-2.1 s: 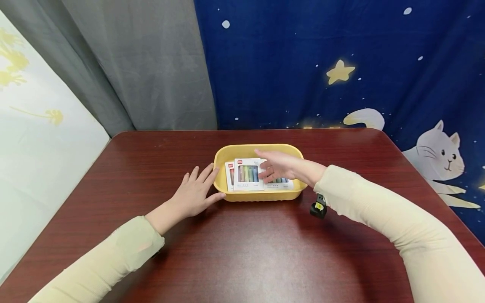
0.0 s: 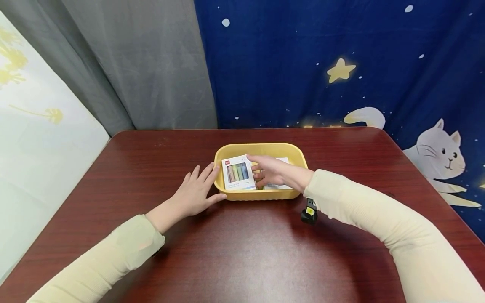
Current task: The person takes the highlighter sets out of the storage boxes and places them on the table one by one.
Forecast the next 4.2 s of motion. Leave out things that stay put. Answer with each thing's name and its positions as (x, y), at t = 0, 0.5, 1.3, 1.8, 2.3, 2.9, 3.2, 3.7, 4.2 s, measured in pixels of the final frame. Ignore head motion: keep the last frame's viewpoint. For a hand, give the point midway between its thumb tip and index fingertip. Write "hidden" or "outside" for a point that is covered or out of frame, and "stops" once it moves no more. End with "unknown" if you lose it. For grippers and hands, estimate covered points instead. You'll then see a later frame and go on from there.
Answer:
white highlighter set box: (238, 173) (237, 171) (236, 169) (235, 169) (236, 168) (241, 163) (245, 164) (254, 182) (253, 213)
right hand: (244, 158) (243, 163) (237, 167) (237, 170) (238, 169) (246, 161) (250, 164) (259, 180) (258, 208)

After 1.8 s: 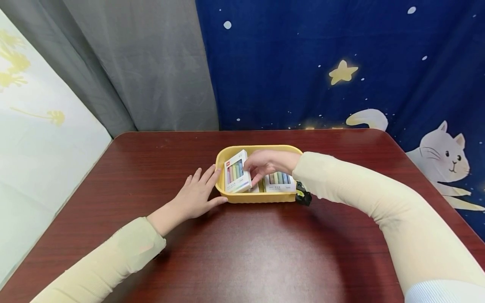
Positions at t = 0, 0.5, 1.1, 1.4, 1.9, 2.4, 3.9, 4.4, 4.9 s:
white highlighter set box: (236, 171) (237, 170) (242, 165) (246, 167) (255, 184) (254, 215) (234, 235) (227, 236) (221, 239)
right hand: (238, 172) (240, 171) (247, 163) (251, 166) (260, 182) (259, 211) (241, 233) stops

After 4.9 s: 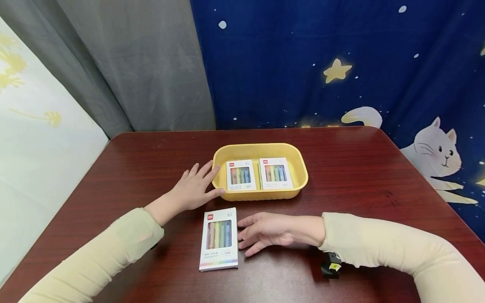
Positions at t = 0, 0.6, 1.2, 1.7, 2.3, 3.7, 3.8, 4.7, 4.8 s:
right hand: (236, 231) (232, 230) (237, 213) (242, 166) (239, 147) (238, 153) (238, 155) (232, 159) (232, 158)

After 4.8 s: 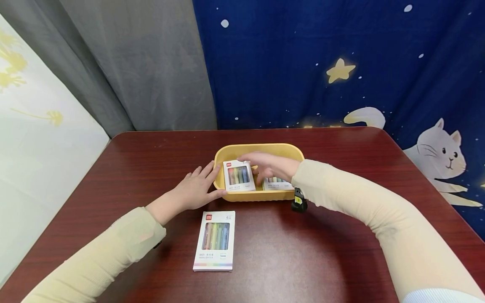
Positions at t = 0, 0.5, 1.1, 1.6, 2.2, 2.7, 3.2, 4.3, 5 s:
white highlighter set box: (239, 175) (237, 173) (237, 171) (243, 165) (251, 165) (267, 195) (271, 225) (257, 236) (252, 237)
right hand: (234, 159) (238, 160) (238, 168) (245, 159) (256, 159) (272, 187) (277, 214) (265, 227) (266, 229)

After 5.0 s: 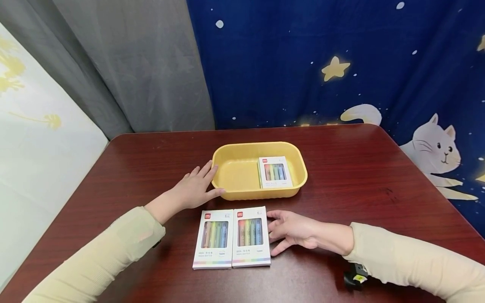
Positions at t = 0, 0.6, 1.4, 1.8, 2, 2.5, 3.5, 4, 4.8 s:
white highlighter set box: (274, 172) (274, 172) (274, 172) (274, 172) (274, 172) (274, 172) (275, 172) (265, 174) (248, 174)
right hand: (264, 227) (263, 228) (262, 231) (261, 231) (261, 231) (263, 196) (272, 156) (265, 159) (250, 160)

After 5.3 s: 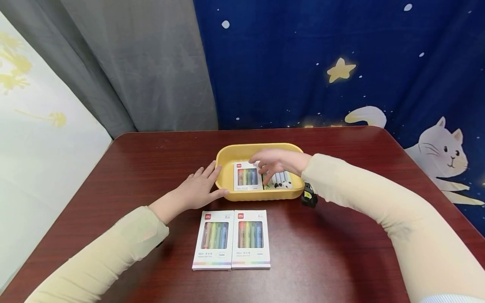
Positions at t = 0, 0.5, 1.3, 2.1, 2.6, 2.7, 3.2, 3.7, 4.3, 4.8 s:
white highlighter set box: (248, 177) (244, 176) (239, 174) (236, 170) (241, 163) (243, 161) (260, 156) (279, 170) (299, 209) (298, 231)
right hand: (246, 161) (246, 160) (241, 160) (234, 168) (241, 157) (243, 155) (264, 150) (284, 163) (304, 200) (303, 222)

